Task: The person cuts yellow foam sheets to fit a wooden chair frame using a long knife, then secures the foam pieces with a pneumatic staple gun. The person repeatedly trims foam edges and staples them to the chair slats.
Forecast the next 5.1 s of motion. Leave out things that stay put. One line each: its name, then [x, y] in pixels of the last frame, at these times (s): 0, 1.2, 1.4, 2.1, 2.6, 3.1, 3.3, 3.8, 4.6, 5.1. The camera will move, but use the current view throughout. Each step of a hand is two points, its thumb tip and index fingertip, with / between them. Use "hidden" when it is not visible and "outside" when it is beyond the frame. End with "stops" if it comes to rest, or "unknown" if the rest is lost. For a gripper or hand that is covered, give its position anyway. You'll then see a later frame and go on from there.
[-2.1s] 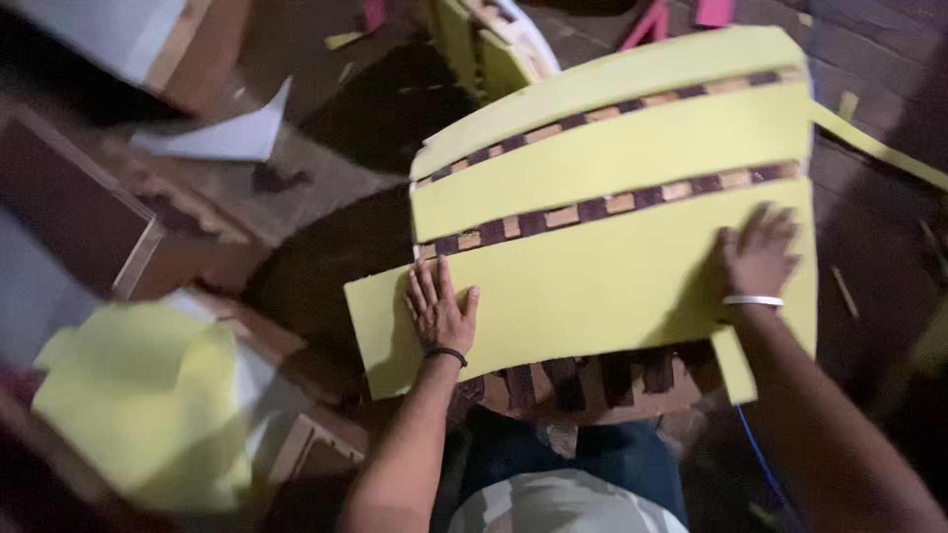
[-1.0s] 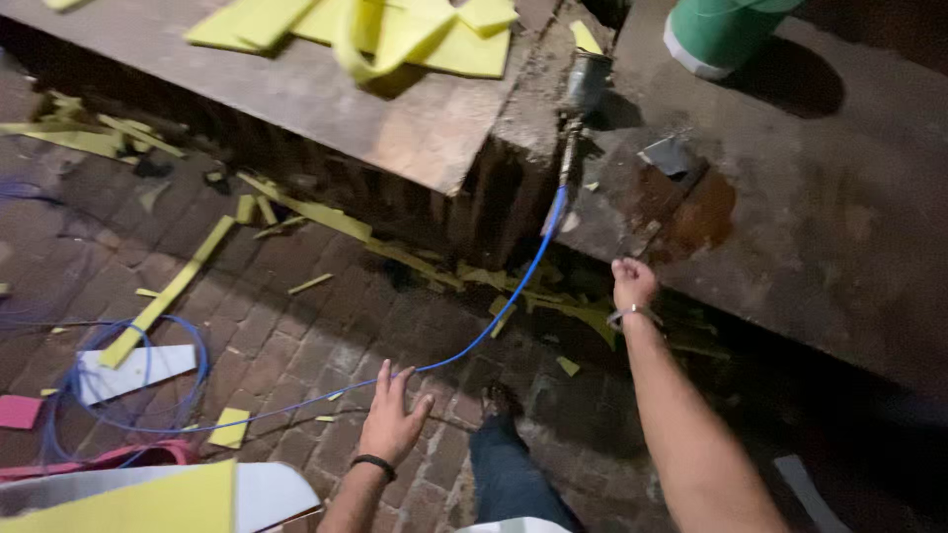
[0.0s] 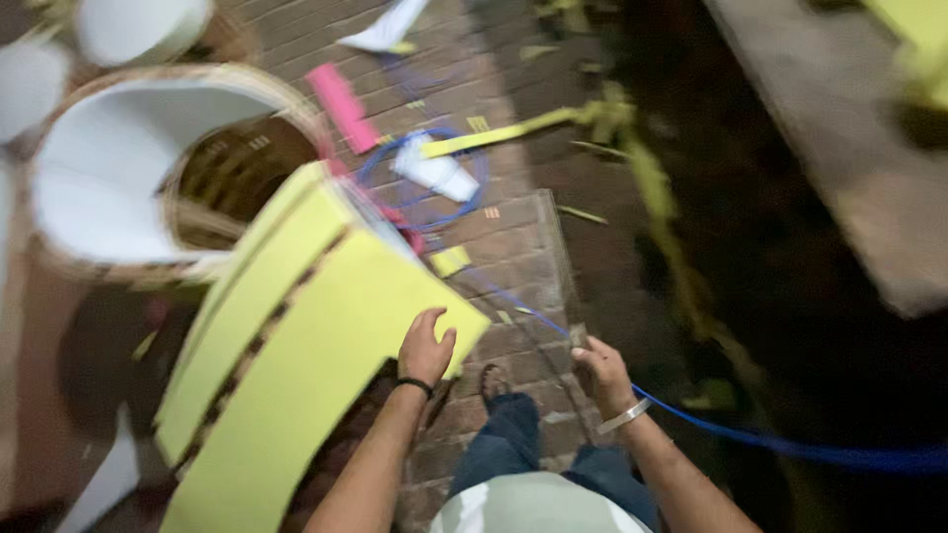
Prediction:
long knife: [560, 274] [439, 285] [439, 282] [483, 331] [448, 235] [579, 159] [519, 165] [245, 396] [192, 460] [222, 441]
L-shaped yellow foam sheet: [311, 378] [317, 407] [315, 406] [316, 409] [312, 387] [300, 408] [299, 426] [274, 416] [249, 390] [262, 378]
narrow yellow foam wedge: hidden [465, 289] [465, 289] [465, 289] [522, 256] [571, 227] [588, 179] [588, 179] hidden hidden
left hand: [452, 329]/[442, 310] [425, 282]/[409, 252] [423, 280]/[407, 251] [423, 279]/[407, 249] [433, 286]/[407, 258] [431, 318]/[401, 291] [435, 364]/[404, 337] [287, 446]/[252, 438] [217, 426]/[216, 424] [221, 410]/[220, 410]
right hand: [581, 351]/[577, 348] [480, 341]/[465, 307] [488, 347]/[474, 312] [529, 388]/[508, 346] [459, 267]/[467, 263] [578, 238]/[590, 234] [535, 245]/[548, 229] [326, 427]/[318, 395] [271, 491]/[255, 464] [290, 474]/[277, 447]

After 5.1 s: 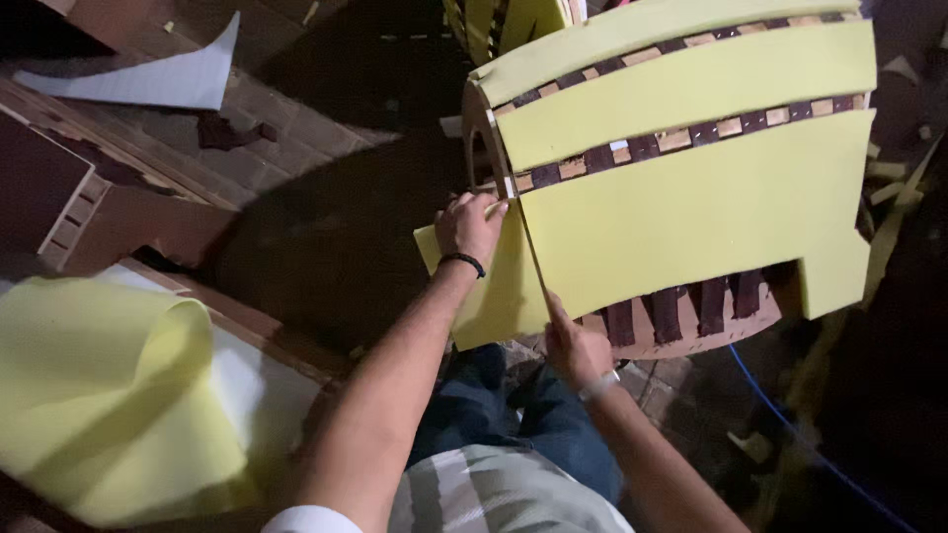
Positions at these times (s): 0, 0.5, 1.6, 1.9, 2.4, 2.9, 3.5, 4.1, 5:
long knife: [533, 259] [536, 307] [607, 284] [642, 301] [630, 303] [631, 295] [651, 262] [753, 236] [810, 223]
L-shaped yellow foam sheet: [659, 230] [654, 218] [707, 246] [743, 292] [749, 297] [733, 305] [716, 292] [755, 293] [780, 291]
rectangular yellow foam offcut: [481, 289] [474, 283] [313, 246] stops
left hand: [504, 209]/[494, 206] [480, 209]/[472, 205] [497, 306]/[497, 303] [566, 338]/[549, 337] [563, 331]/[543, 340] [556, 335]/[537, 340] [521, 337]/[506, 342] [735, 339]/[716, 284] [709, 328]/[710, 301]
right hand: [551, 335]/[554, 298] [544, 379]/[551, 327] [713, 307]/[696, 295] [737, 284]/[716, 284] [732, 274]/[707, 278] [736, 268]/[709, 271] [765, 239]/[738, 238] [855, 220]/[831, 217] [913, 214]/[890, 206]

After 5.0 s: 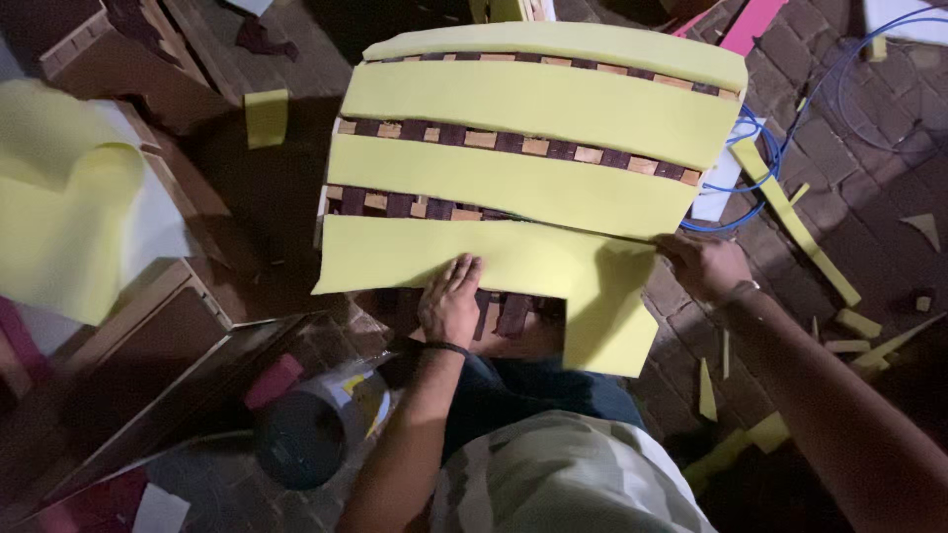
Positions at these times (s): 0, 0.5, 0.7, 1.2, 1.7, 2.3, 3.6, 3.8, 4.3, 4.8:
long knife: [585, 230] [618, 254] [684, 268] [662, 213] [604, 160] [628, 283] [605, 375] [700, 378] [779, 399] outside
L-shaped yellow foam sheet: [511, 259] [506, 273] [492, 279] [462, 292] [456, 291] [469, 309] [549, 353] [594, 360] [656, 359] [788, 444]
slatted wooden chair frame with foam strips: [526, 170] [526, 170] [526, 170] [526, 170] [521, 202] [519, 222] stops
left hand: [466, 281]/[477, 260] [459, 294]/[467, 271] [444, 298]/[455, 279] [400, 305]/[411, 280] [386, 307]/[396, 281] [407, 338]/[427, 320] [521, 417]/[542, 410] [589, 431]/[616, 429] [681, 452]/[704, 454] [646, 427]/[701, 416]
right hand: [656, 247]/[647, 237] [706, 276]/[695, 263] [751, 300]/[749, 282] [679, 283]/[688, 270] [658, 208]/[661, 205] [587, 351]/[591, 346] [627, 435]/[614, 425] [658, 443]/[645, 422] [749, 431]/[741, 400] [861, 525]/[879, 513]

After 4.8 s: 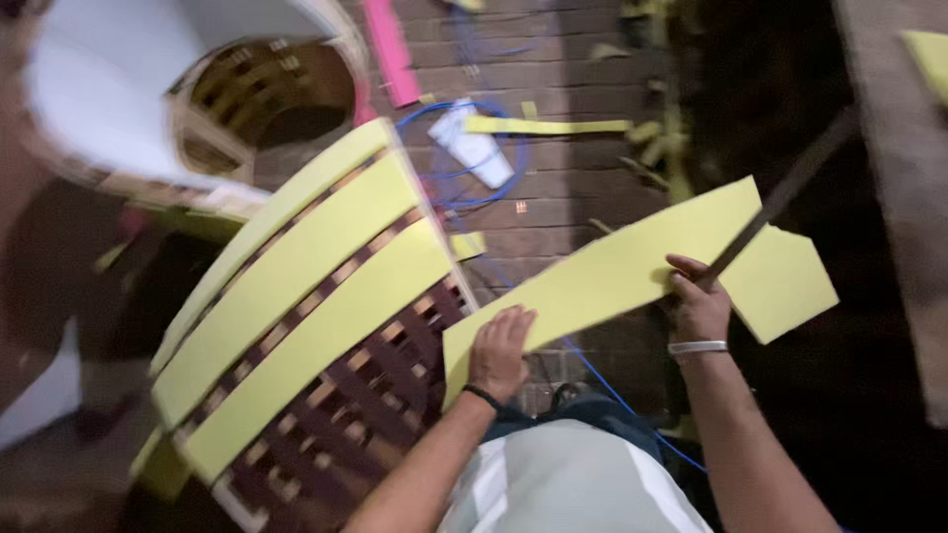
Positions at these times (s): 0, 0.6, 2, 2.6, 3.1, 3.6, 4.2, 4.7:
long knife: [773, 204] outside [933, 397] hidden hidden hidden hidden hidden
L-shaped yellow foam sheet: [637, 266] outside [811, 336] stops
metal glue spray gun: hidden hidden outside [912, 302] [539, 306] [468, 302] [494, 298] [497, 311]
left hand: [515, 356]/[531, 315] [625, 321]/[630, 283] [714, 400]/[712, 387] [748, 479]/[770, 431] [599, 471]/[574, 441] [551, 481]/[530, 442] [472, 489]/[463, 472] [470, 451]/[476, 441]
right hand: [675, 279]/[674, 261] [930, 325]/[931, 308] outside [848, 394]/[880, 373] [541, 407]/[543, 397] [490, 408]/[479, 397] [512, 398]/[499, 387] [528, 402]/[517, 391]

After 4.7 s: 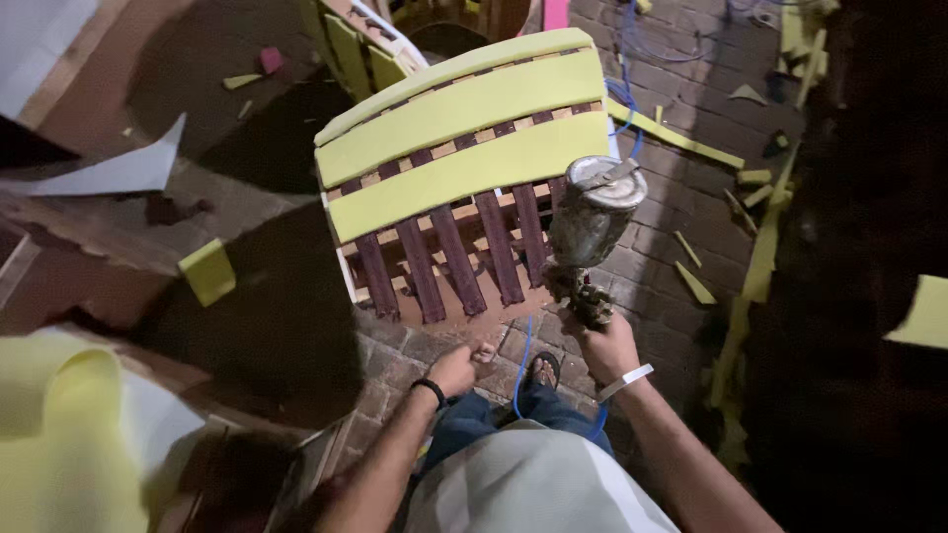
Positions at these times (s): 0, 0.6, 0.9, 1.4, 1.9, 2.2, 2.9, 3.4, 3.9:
metal glue spray gun: [590, 237] [637, 241] [661, 242] [656, 243] [649, 242] [664, 243] [667, 239] [671, 237] [651, 236]
left hand: [492, 359]/[499, 356] [503, 363]/[501, 356] [499, 364]/[497, 353] [497, 366]/[493, 356] [491, 367]/[489, 359] [488, 367]/[485, 359] [484, 370]/[485, 356] [478, 366]/[479, 355] [473, 360]/[470, 355]
right hand: [577, 328]/[571, 315] [602, 328]/[601, 317] [619, 327]/[617, 321] [616, 324]/[611, 317] [618, 332]/[615, 313] [625, 331]/[620, 318] [627, 325]/[621, 318] [630, 319]/[627, 313] [616, 332]/[606, 316]

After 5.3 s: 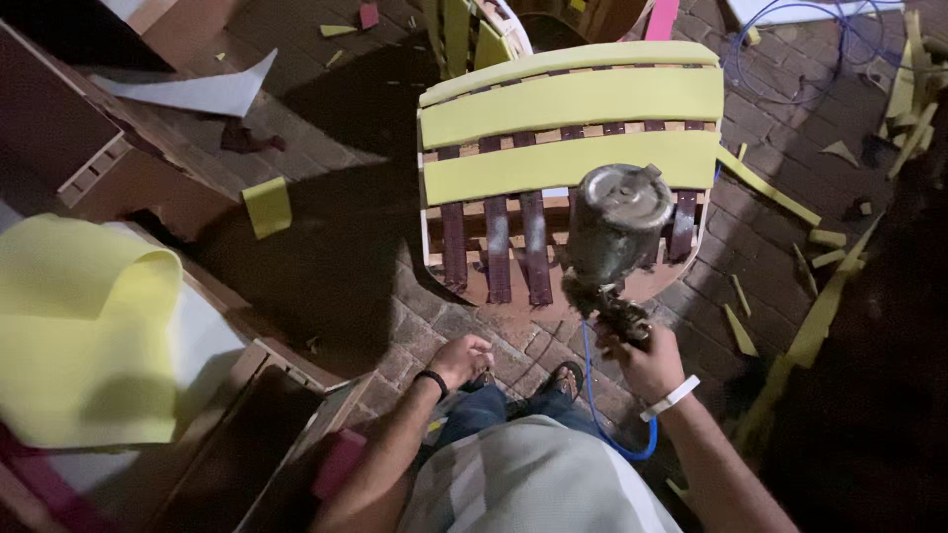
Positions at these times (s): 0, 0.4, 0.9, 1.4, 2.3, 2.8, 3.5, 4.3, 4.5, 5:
metal glue spray gun: [613, 244] [598, 239] [627, 237] outside outside outside hidden hidden hidden hidden
left hand: [491, 358]/[488, 350] [490, 355]/[483, 345] [495, 358]/[490, 349] [590, 312]/[592, 304] [797, 434]/[800, 428] [829, 371]/[829, 363] [887, 162]/[888, 164] outside outside outside
right hand: [605, 334]/[599, 321] [591, 325]/[586, 321] [622, 336]/[619, 316] [847, 460]/[857, 473] outside outside outside outside outside outside

